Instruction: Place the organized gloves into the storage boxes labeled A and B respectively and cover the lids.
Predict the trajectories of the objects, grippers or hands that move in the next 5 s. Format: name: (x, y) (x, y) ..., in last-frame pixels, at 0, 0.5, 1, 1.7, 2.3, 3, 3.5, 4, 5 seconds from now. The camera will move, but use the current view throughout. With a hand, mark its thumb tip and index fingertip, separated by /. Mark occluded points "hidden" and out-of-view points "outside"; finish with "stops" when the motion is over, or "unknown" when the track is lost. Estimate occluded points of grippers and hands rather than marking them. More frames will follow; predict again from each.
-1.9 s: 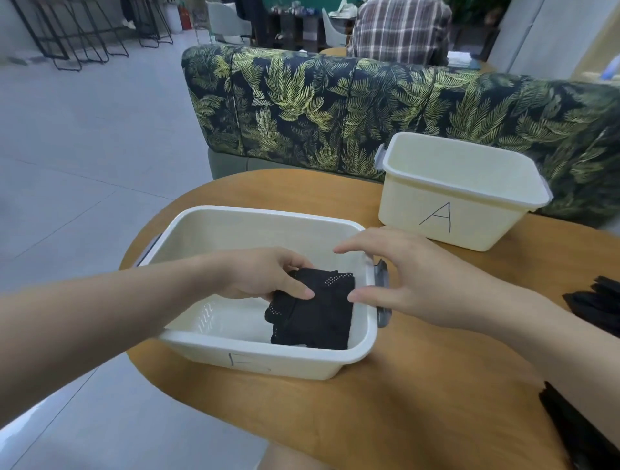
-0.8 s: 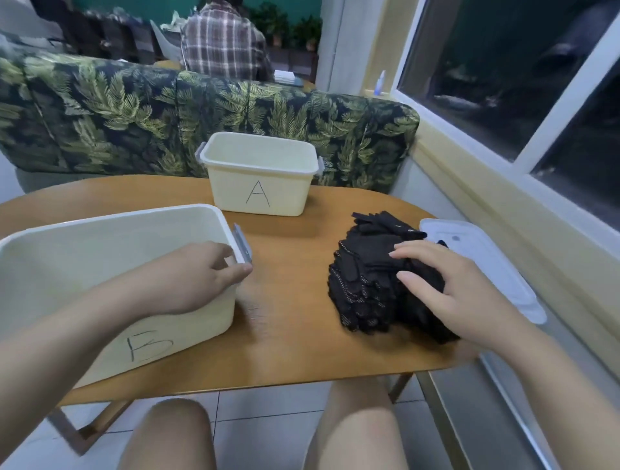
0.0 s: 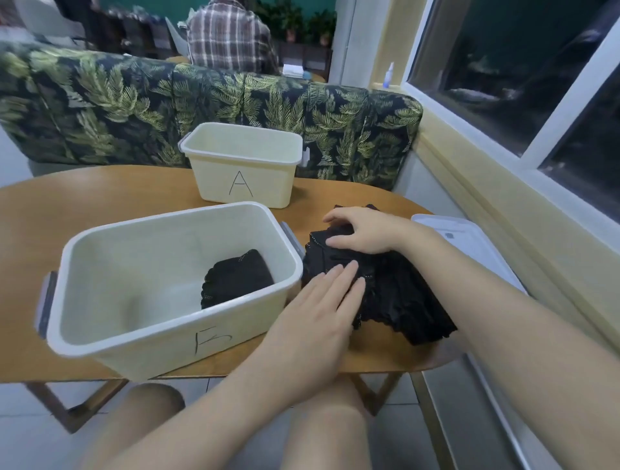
stack of black fingerless gloves: (337, 254) (339, 259) (337, 260) (364, 210) (222, 202) (226, 253) (230, 265) (228, 281) (228, 281)
thick stack of black fingerless gloves: (366, 305) (366, 305) (366, 305) (366, 305) (366, 305) (366, 305) (366, 305) (366, 305) (340, 307)
left hand: (338, 326)/(351, 280) (340, 321)/(343, 273) (341, 325)/(343, 277) (378, 240)/(322, 159) (204, 230)/(215, 178) (224, 243)/(241, 235) (239, 259)/(243, 251) (230, 244)/(217, 231) (323, 357)/(325, 317)
right hand: (326, 240)/(323, 222) (337, 248)/(335, 239) (335, 258)/(338, 247) (374, 215)/(359, 193) (231, 214)/(229, 176) (245, 251)/(239, 208) (251, 261)/(241, 228) (278, 239)/(273, 209) (322, 297)/(334, 288)

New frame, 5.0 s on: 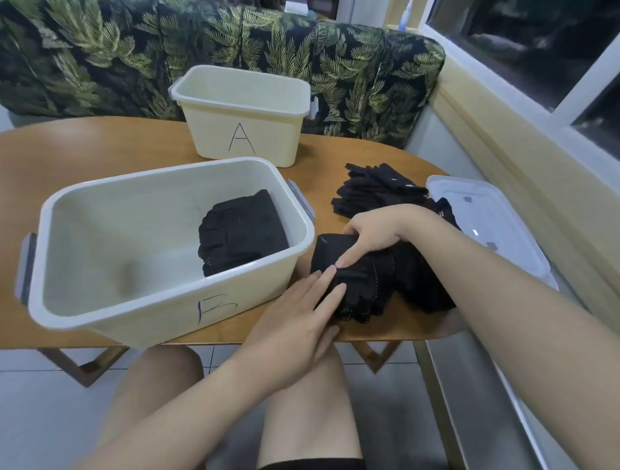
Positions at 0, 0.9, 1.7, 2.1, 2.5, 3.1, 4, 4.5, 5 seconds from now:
thick stack of black fingerless gloves: (351, 274) (377, 243) (129, 197) (34, 137) (81, 181) (103, 207) (112, 258) (144, 275) (88, 256)
left hand: (333, 327)/(336, 285) (376, 314)/(338, 197) (145, 219)/(109, 156) (19, 178)/outside (58, 244)/(75, 154) (106, 210)/(87, 150) (82, 255)/(114, 221) (80, 254)/(118, 227) (4, 224)/(69, 184)
right hand: (333, 265)/(345, 254) (379, 276)/(387, 215) (158, 247)/(121, 109) (89, 204)/(73, 148) (131, 200)/(105, 150) (129, 252)/(84, 137) (131, 264)/(105, 227) (129, 275)/(136, 248) (160, 204)/(161, 169)

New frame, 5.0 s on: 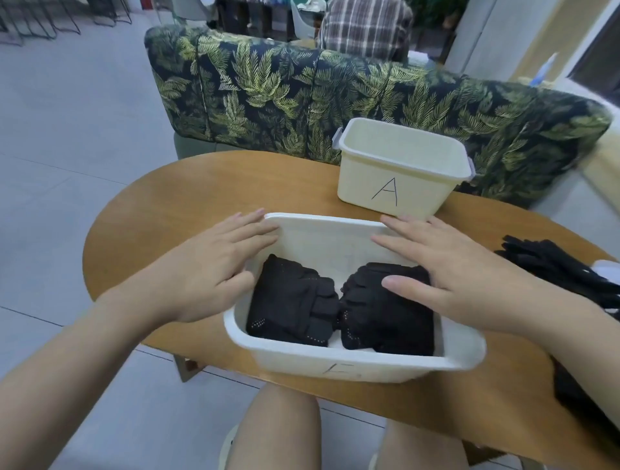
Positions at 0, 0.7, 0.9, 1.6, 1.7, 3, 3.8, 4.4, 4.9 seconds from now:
white storage box labeled B: (349, 298) (228, 231) (222, 218) (197, 212) stops
white storage box labeled A: (401, 169) (401, 169) (401, 169) (400, 167) (402, 169) (372, 278) stops
stack of black fingerless gloves: (387, 310) (270, 223) (261, 209) (270, 208) stops
thick stack of black fingerless gloves: (293, 302) (190, 221) (186, 206) hidden hidden hidden hidden hidden hidden
stack of black 5.11 full-finger gloves: (552, 266) (552, 266) (552, 266) (552, 266) (552, 266) (552, 266) (541, 281) (534, 279) (586, 254)
left hand: (249, 266)/(282, 230) (142, 193)/(164, 175) (136, 179)/(156, 163) (373, 161)/(365, 171) (379, 162)/(368, 172) (619, 245)/(602, 224) (540, 279)/(523, 256) (535, 278)/(525, 273) (580, 249)/(585, 222)
right hand: (392, 279)/(367, 232) (286, 214)/(294, 188) (274, 197)/(285, 176) (428, 176)/(429, 183) (434, 177)/(433, 187) outside/(606, 249) (552, 282)/(550, 272) (547, 283)/(543, 270) (574, 261)/(568, 250)

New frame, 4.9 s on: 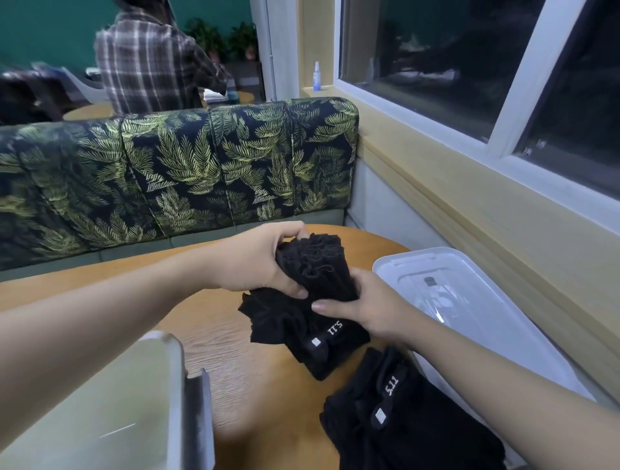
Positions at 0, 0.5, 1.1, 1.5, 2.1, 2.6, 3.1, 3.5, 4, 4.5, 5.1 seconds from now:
stack of black 5.11 full-finger gloves: (308, 300) (27, 330) outside outside outside outside outside outside stops
stack of black 5.11 logo gloves: (407, 417) (407, 417) (407, 417) (407, 417) (407, 417) (407, 417) (407, 417) (407, 417) (407, 417) (407, 417) (399, 459)
left hand: (303, 296)/(298, 259) (65, 301)/(51, 202) unknown
right hand: (311, 307)/(317, 283) (154, 295)/(132, 261) outside outside/(1, 408) outside/(74, 329) outside/(43, 412) outside/(46, 417) outside/(56, 419) outside/(274, 464) (406, 467)/(389, 396) outside/(388, 398)

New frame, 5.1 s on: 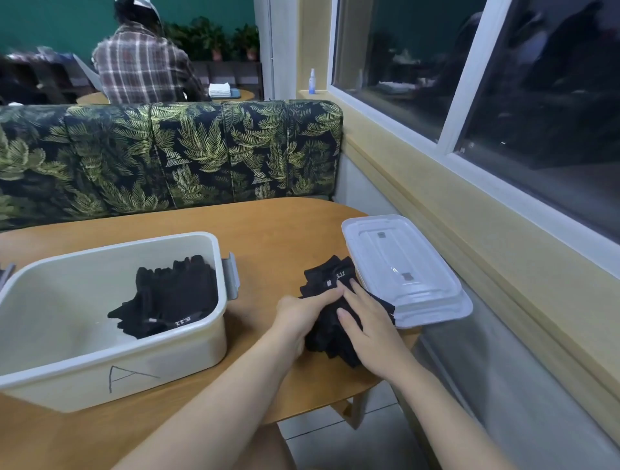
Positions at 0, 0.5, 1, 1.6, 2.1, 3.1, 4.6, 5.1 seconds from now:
stack of black 5.11 logo gloves: (341, 310) (345, 308) (342, 298) (210, 243) (46, 289) (88, 304) (112, 321) (100, 309)
left hand: (346, 288)/(330, 298) (354, 297)/(344, 297) (349, 289)/(320, 278) (179, 231)/(171, 197) (2, 272)/(15, 257) (73, 283)/(57, 277) (92, 357)/(124, 291) (324, 345)/(334, 296)
right hand: (340, 306)/(337, 277) (348, 310)/(353, 275) (350, 305)/(353, 264) (215, 218)/(217, 194) (44, 268)/(66, 244) (99, 274)/(94, 263) (145, 323)/(129, 274) (360, 293)/(356, 270)

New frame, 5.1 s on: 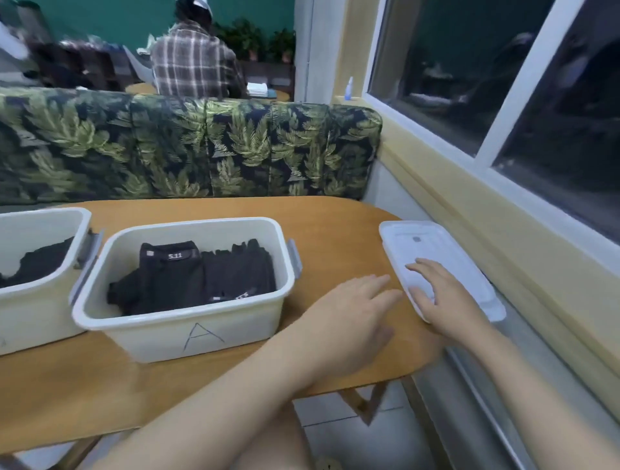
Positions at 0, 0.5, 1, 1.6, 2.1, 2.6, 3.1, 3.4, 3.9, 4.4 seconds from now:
white storage box labeled A: (189, 288) (189, 288) (189, 288) (189, 288) (189, 288) (189, 288) (189, 288) (211, 311) (244, 270) (241, 270)
pale lavender lid with gray handle: (436, 264) (436, 264) (422, 250) (291, 154) (213, 238) (210, 262) (208, 263) (210, 264) (241, 229) (240, 229)
left hand: (390, 324)/(398, 283) (429, 307)/(429, 296) (432, 266)/(429, 269) (183, 153)/(157, 122) (87, 279)/(108, 256) (98, 298)/(91, 270) (108, 294)/(117, 299) (115, 292)/(118, 271) (167, 244)/(176, 226) (384, 312)/(389, 290)
right hand: (410, 287)/(405, 266) (459, 316)/(453, 295) (477, 280)/(472, 273) (390, 176)/(371, 170) (282, 233)/(276, 216) (277, 254)/(269, 246) (272, 257)/(278, 257) (281, 255)/(283, 259) (304, 222)/(307, 226) (452, 345)/(449, 305)

